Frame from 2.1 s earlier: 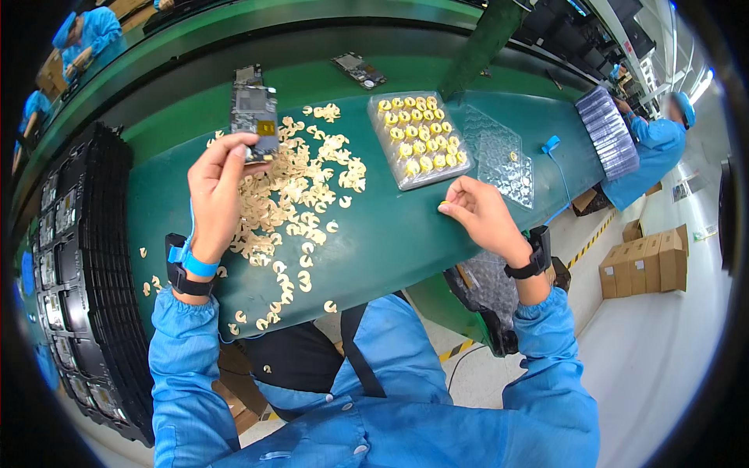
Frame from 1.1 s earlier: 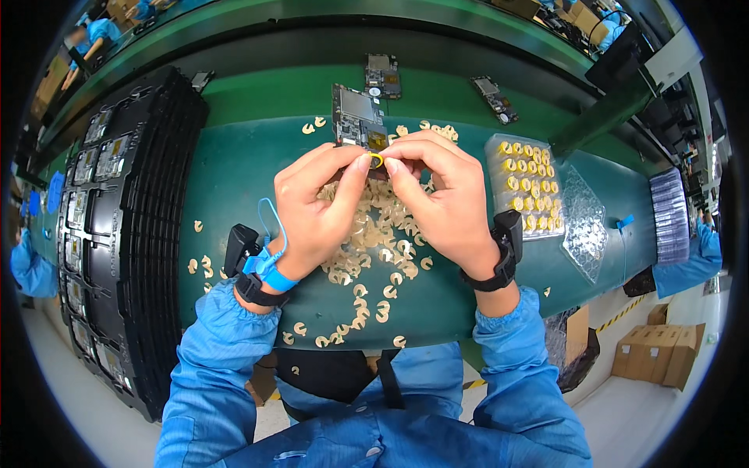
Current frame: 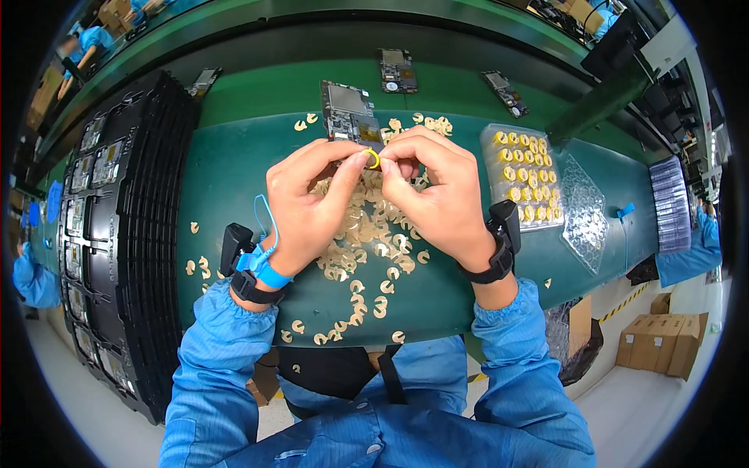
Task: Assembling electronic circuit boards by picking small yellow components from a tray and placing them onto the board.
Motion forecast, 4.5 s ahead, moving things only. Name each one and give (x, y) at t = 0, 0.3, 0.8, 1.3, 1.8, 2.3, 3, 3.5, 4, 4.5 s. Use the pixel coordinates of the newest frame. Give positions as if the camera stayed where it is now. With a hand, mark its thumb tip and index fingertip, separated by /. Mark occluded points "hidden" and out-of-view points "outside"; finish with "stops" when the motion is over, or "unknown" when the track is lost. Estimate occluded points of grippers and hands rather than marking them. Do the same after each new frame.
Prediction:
black circuit board: (350, 115) (365, 115) (358, 115) (328, 107) (300, 98) (268, 88) (299, 94) (324, 105) (338, 103) (337, 96)
black circuit board: (506, 94) (506, 94) (506, 94) (505, 69) (504, 59) (339, 182) stops
black circuit board: (398, 70) (398, 70) (398, 70) (398, 70) (398, 70) (398, 70) (395, 153) hidden hidden hidden
small yellow ring component: (371, 158) (375, 152) (351, 130) (327, 125) (302, 114) (271, 101) (308, 105) (338, 113) (341, 133) (349, 125)
left hand: (360, 162)/(362, 155) (362, 168)/(364, 159) (333, 136)/(350, 132) (313, 130)/(329, 125) (293, 122)/(309, 114) (262, 114)/(275, 103) (296, 116)/(309, 105) (325, 127)/(336, 122) (325, 133)/(342, 134) (331, 138)/(338, 118)
right hand: (386, 173)/(389, 163) (387, 174)/(390, 163) (415, 173)/(425, 169) (507, 89)/(520, 78) (511, 81)/(520, 70) (372, 106)/(391, 98) (429, 141)/(425, 108) (354, 124)/(353, 110) (368, 148)/(359, 131) (365, 131)/(367, 127)

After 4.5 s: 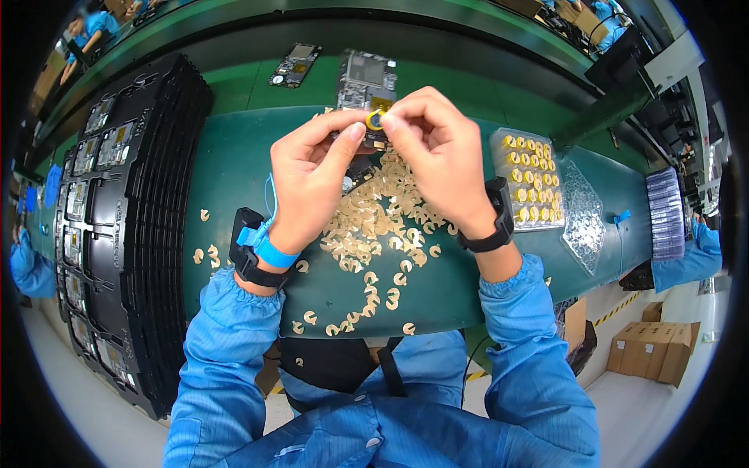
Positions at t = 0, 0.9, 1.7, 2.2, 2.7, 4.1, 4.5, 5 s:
black circuit board: (366, 91) (399, 91) (398, 89) (400, 89) (399, 87) (388, 85) (384, 83) (438, 58)
small yellow ring component: (376, 121) (365, 131) (367, 129) (368, 127) (367, 126) (355, 126) (350, 121) (444, 76)
left hand: (358, 131)/(364, 113) (347, 117)/(371, 119) (364, 131)/(376, 117) (365, 130)/(375, 112) (362, 128)/(375, 113) (353, 124)/(363, 112) (345, 120)/(355, 108) (354, 122)/(334, 88)
right hand: (391, 127)/(393, 124) (380, 136)/(383, 136) (378, 137)/(387, 143) (380, 132)/(384, 134) (380, 136)/(383, 130) (381, 151)/(372, 131) (378, 147)/(370, 129) (443, 75)/(450, 84)

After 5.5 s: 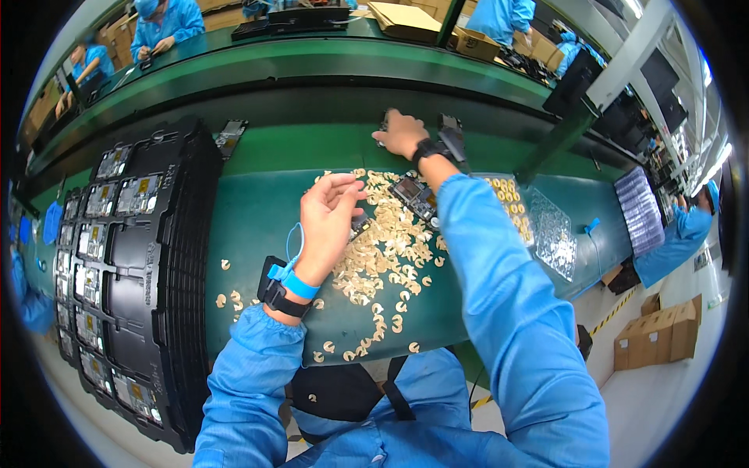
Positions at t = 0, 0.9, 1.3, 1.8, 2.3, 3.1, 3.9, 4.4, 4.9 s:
black circuit board: (439, 126) (506, 147) stops
black circuit board: (386, 126) (384, 159) (373, 159) (379, 158) (398, 178) (392, 193) (379, 172) (382, 177) (385, 209)
small yellow ring component: hidden (565, 235) (557, 233) (554, 232) (559, 232) hidden (369, 197) stops
left hand: (355, 190)/(356, 180) (349, 186)/(359, 179) (345, 190)/(355, 176) (346, 192)/(354, 184) (345, 185)/(344, 164) (357, 186)/(362, 172) (364, 199)/(372, 194) (369, 205)/(371, 199) (363, 199)/(372, 206)
right hand: (376, 139)/(392, 122) (568, 239)/(567, 236) (559, 238)/(560, 236) (552, 232)/(558, 237) (558, 235)/(564, 236) (568, 218)/(570, 215) (382, 201)/(382, 194) stops

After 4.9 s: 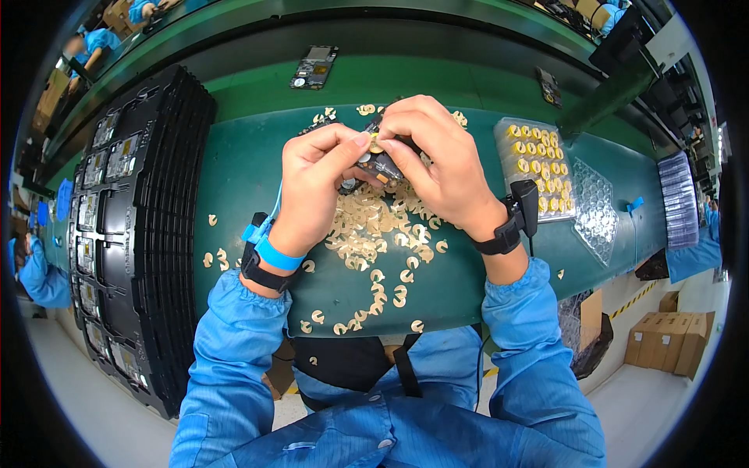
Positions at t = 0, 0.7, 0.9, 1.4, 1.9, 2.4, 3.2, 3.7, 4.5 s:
black circuit board: (380, 154) (381, 109) (380, 118) (380, 104) (385, 110) (402, 101) (401, 102) stops
small yellow ring component: (374, 143) (377, 132) (388, 121) (374, 134) (384, 125) (370, 141) stops
left hand: (362, 141)/(375, 149) (364, 138)/(374, 136) (360, 134)/(373, 137) (361, 139)/(367, 132) (371, 139)/(369, 113) (354, 127)/(371, 111) (356, 125)/(372, 110) (357, 132)/(370, 112) (360, 133)/(372, 110)
right hand: (390, 149)/(389, 136) (383, 150)/(390, 136) (399, 137)/(408, 130) (395, 138)/(398, 123) (394, 136)/(400, 132) (387, 146)/(388, 147) (385, 146)/(391, 150) (386, 147)/(391, 149) (392, 146)/(392, 149)

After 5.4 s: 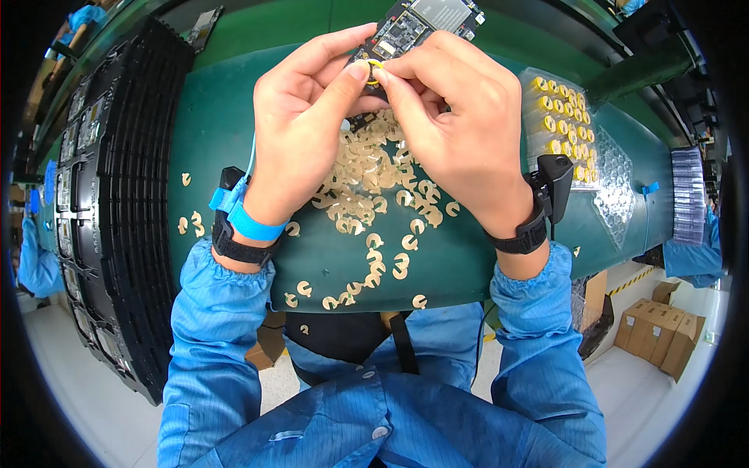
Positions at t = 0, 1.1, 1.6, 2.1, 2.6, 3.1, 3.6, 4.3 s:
black circuit board: (412, 28) (369, 49) (399, 5) outside (488, 2) outside outside outside
black circuit board: (479, 17) (479, 17) (479, 17) (479, 17) (479, 17) (435, 1) (385, 25) (402, 28)
small yellow ring component: (372, 73) (361, 68) (342, 68) (349, 23) hidden hidden hidden hidden
left hand: (365, 70)/(376, 33) (355, 63)/(363, 29) (342, 64)/(342, 33) (328, 50)/(320, 26) (342, 61)/(348, 43) (372, 71)/(384, 70) (364, 69)/(381, 62) (354, 64)/(375, 58)
right hand: (396, 81)/(405, 82) (394, 94)/(386, 77) (398, 59)/(429, 43) (376, 21)/(383, 21) (480, 14)/(494, 12) (448, 4)/(447, 3) (563, 121)/(569, 107) (524, 85)/(512, 77)

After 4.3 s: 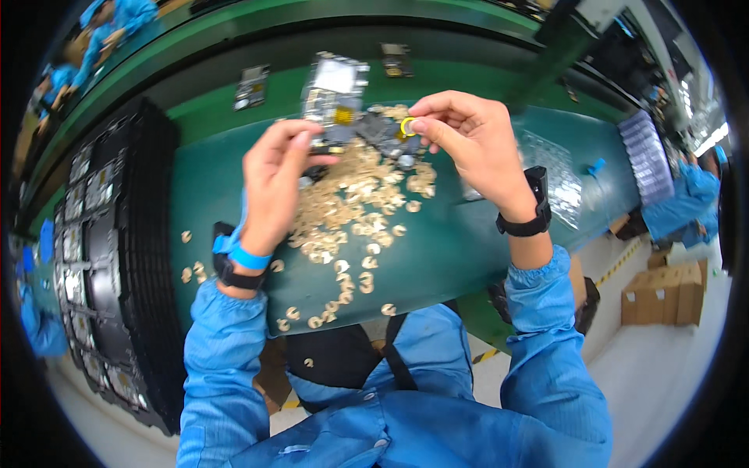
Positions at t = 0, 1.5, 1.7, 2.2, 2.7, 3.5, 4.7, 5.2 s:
black circuit board: (334, 101) (318, 108) (317, 106) (315, 104) (317, 117) (331, 93) (329, 100) (325, 102)
small yellow ring component: (408, 126) (315, 125) (310, 124) (310, 124) (309, 128) stops
left hand: (303, 135)/(317, 128) (311, 137)/(314, 130) (308, 137)/(314, 131) (300, 134)/(309, 128) (296, 130)/(315, 130) (300, 129)/(305, 111) (292, 125)/(309, 114) (301, 131)/(308, 110)
right hand: (422, 122)/(416, 118) (327, 140)/(328, 132) (326, 138)/(327, 131) (325, 138)/(324, 123) (331, 141)/(321, 126) (324, 130)/(325, 131) stops

